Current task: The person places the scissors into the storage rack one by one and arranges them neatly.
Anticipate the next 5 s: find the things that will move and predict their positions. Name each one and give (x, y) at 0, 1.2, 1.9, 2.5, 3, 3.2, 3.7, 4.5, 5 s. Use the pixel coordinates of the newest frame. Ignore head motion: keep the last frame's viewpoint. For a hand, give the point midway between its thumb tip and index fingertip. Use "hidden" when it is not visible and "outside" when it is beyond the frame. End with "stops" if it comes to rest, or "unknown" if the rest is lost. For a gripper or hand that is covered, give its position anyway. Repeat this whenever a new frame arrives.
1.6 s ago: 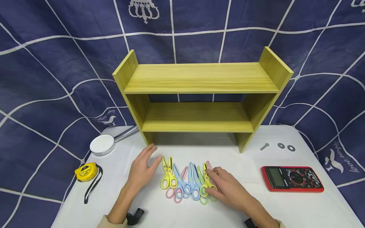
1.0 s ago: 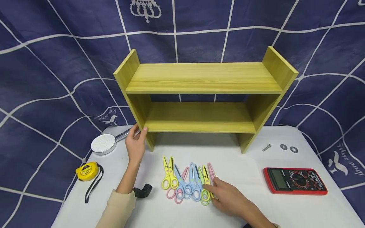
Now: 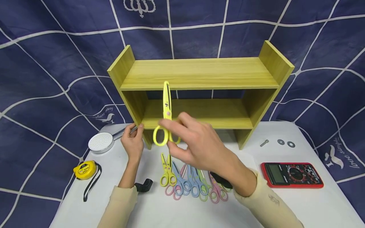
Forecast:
yellow scissors: (167, 117) (138, 75) stops
blue scissors: (180, 180) (180, 180) (180, 180) (179, 180) (183, 181) (180, 170) (181, 132) (169, 84) (166, 75)
right hand: (163, 134) (135, 76) (171, 182) (178, 192) (183, 195) (178, 184) (177, 147) (172, 86) (167, 75)

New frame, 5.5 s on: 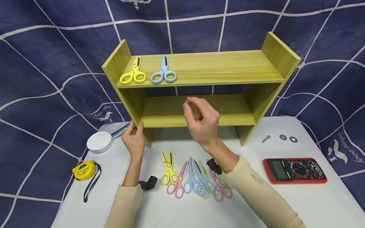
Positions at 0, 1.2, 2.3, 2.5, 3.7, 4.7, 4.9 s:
yellow scissors: (170, 170) (170, 171) (185, 131) (194, 109) (194, 70) stops
right hand: (182, 103) (166, 180) (180, 146) (191, 123) (196, 66) (198, 163) (197, 182)

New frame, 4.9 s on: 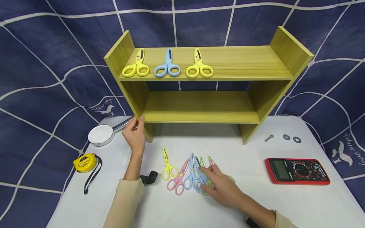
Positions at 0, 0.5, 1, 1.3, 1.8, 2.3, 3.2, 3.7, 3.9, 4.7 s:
blue scissors: (200, 175) (201, 176) (202, 183) (202, 181) (211, 149) (239, 101) (231, 64) stops
pink scissors: (212, 163) (212, 163) (212, 163) (212, 163) (212, 163) (212, 163) (212, 163) (212, 163) (212, 163) (223, 187)
right hand: (198, 180) (196, 192) (200, 199) (201, 198) (204, 165) (234, 117) (237, 63) (239, 62) (246, 78) (221, 195)

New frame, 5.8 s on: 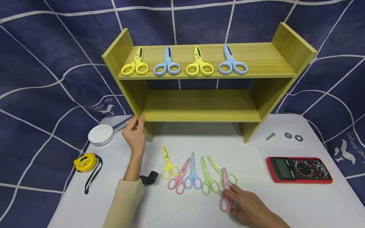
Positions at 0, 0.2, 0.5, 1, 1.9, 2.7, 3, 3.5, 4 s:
pink scissors: (226, 189) (225, 182) (235, 148) (265, 99) (266, 64) (263, 60) stops
right hand: (224, 208) (222, 199) (228, 164) (267, 113) (283, 58) (229, 129) (207, 172) (204, 194) (205, 198)

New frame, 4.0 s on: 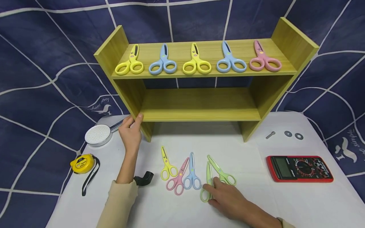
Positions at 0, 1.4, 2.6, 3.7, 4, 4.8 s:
green scissors: (209, 182) (169, 128) (158, 106) stops
yellow scissors: (167, 165) (167, 165) (166, 164) (171, 165) (172, 163) (187, 124)
right hand: (204, 199) (165, 133) (161, 165) (167, 177) (167, 175) (185, 131)

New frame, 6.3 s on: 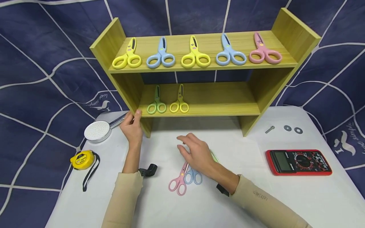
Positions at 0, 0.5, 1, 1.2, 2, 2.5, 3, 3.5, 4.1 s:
pink scissors: (180, 178) (181, 177) (179, 173) (176, 173) (180, 177) (185, 159) (206, 128) (206, 106) (204, 101)
right hand: (175, 144) (172, 188) (173, 187) (176, 187) (180, 193) (184, 173) (203, 139) (209, 110) (210, 110)

